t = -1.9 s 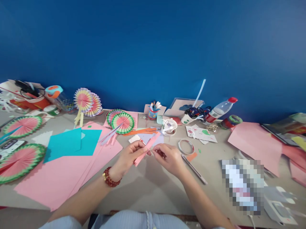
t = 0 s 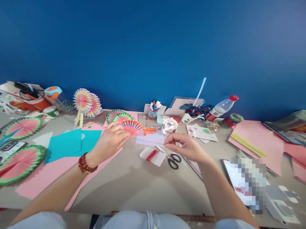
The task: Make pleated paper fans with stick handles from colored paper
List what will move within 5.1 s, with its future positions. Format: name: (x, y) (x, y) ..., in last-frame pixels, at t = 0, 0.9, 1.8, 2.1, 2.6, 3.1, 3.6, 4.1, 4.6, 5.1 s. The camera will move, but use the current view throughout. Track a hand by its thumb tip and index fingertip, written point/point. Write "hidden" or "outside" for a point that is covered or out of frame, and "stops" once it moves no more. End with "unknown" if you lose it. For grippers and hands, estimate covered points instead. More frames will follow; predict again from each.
pink pleated paper fan: (132, 128) (145, 141) (148, 147) (145, 136) (147, 142) (149, 144) (148, 143) (148, 141) (152, 153) (164, 175)
left hand: (129, 137)/(131, 139) (143, 142)/(143, 146) (148, 146)/(146, 152) (143, 145)/(141, 149) (146, 146)/(142, 151) (147, 149)/(143, 154) (148, 149)/(144, 154) (145, 150)/(144, 155) (143, 158)/(144, 162) (149, 171)/(152, 181)
right hand: (165, 144)/(166, 147) (145, 151)/(146, 154) (153, 149)/(152, 151) (156, 151)/(153, 154) (148, 154)/(149, 160) (148, 151)/(150, 156) (149, 149)/(151, 156) (150, 153)/(152, 156) (163, 150)/(162, 154) (151, 147)/(151, 148)

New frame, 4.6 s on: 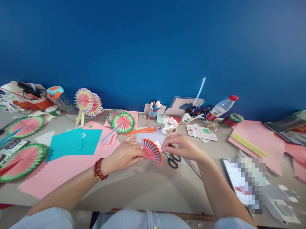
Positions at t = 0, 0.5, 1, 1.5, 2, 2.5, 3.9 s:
pink pleated paper fan: (152, 151) (163, 173) (156, 147) (145, 136) (146, 139) (149, 140) (143, 149)
left hand: (143, 156)/(144, 161) (149, 169)/(151, 178) (144, 154)/(146, 158) (141, 142)/(139, 145) (141, 145)/(140, 146) (142, 146)/(143, 149) (137, 155)/(138, 158)
right hand: (163, 149)/(162, 152) (151, 146)/(151, 147) (150, 157)/(152, 160) (153, 161)/(152, 165) (159, 155)/(154, 155) (158, 153)/(154, 155) (149, 162)/(140, 155)

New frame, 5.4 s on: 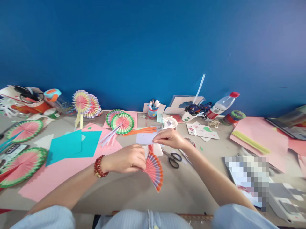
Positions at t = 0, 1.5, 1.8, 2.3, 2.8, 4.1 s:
pink pleated paper fan: (154, 170) (157, 153) (153, 147) (149, 139) (149, 140) (147, 142)
left hand: (144, 168)/(142, 173) (146, 159)/(144, 161) (143, 153)/(142, 155) (143, 148)/(143, 147) (143, 149)/(144, 149) (143, 148)/(140, 148)
right hand: (156, 142)/(153, 143) (147, 163)/(148, 166) (149, 154)/(154, 158) (150, 154)/(148, 150) (150, 154)/(147, 152) (153, 157)/(148, 155)

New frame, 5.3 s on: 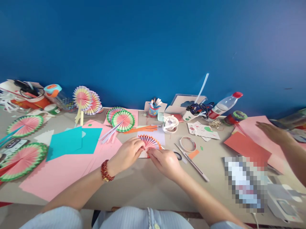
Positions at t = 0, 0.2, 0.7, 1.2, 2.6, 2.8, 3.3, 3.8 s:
pink pleated paper fan: (149, 142) (146, 146) (156, 169) (156, 161) (152, 144) (146, 137) stops
left hand: (141, 147)/(144, 150) (138, 150)/(140, 153) (145, 168)/(143, 172) (145, 163)/(144, 164) (142, 150)/(142, 151) (140, 144)/(139, 145) stops
right hand: (151, 154)/(148, 155) (156, 151)/(151, 155) (148, 150)/(145, 151) (148, 146)/(146, 148) (148, 154)/(148, 155) (148, 157)/(152, 162) (152, 159)/(153, 164) (152, 159)/(151, 162)

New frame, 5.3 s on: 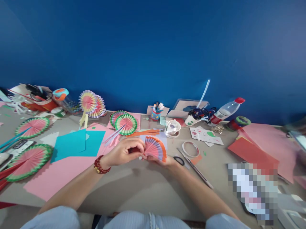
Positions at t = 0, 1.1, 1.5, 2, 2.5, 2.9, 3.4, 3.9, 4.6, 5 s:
pink pleated paper fan: (154, 149) (148, 139) (149, 141) (148, 139) (149, 144) (155, 173) (155, 165) (157, 164) (164, 180) (150, 143)
left hand: (144, 153)/(143, 155) (141, 145)/(142, 145) (142, 144)/(143, 143) (143, 143)/(141, 140) (143, 147)/(145, 149) (142, 165)/(141, 169) (144, 162)/(142, 161) (144, 162)/(141, 162) (143, 173)/(143, 181) (141, 149)/(138, 148)
right hand: (145, 156)/(145, 157) (152, 160)/(148, 160) (153, 161)/(149, 161) (155, 162)/(151, 164) (155, 156)/(152, 159) (149, 152)/(148, 154) (148, 148)/(148, 150) (149, 147)/(149, 150) (151, 158)/(151, 160) (150, 161)/(150, 165)

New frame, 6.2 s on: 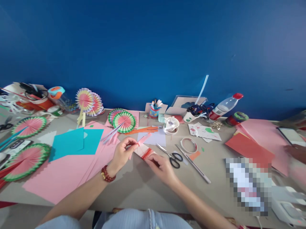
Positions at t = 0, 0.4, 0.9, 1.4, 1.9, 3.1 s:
black-handled scissors: (172, 157) (172, 157) (174, 155) (157, 158) (151, 158) (170, 158)
right hand: (148, 160)/(150, 166) (161, 163)/(158, 158) (178, 159)/(178, 159) (162, 164)/(163, 157) (156, 164)/(158, 156) (139, 155)/(140, 151)

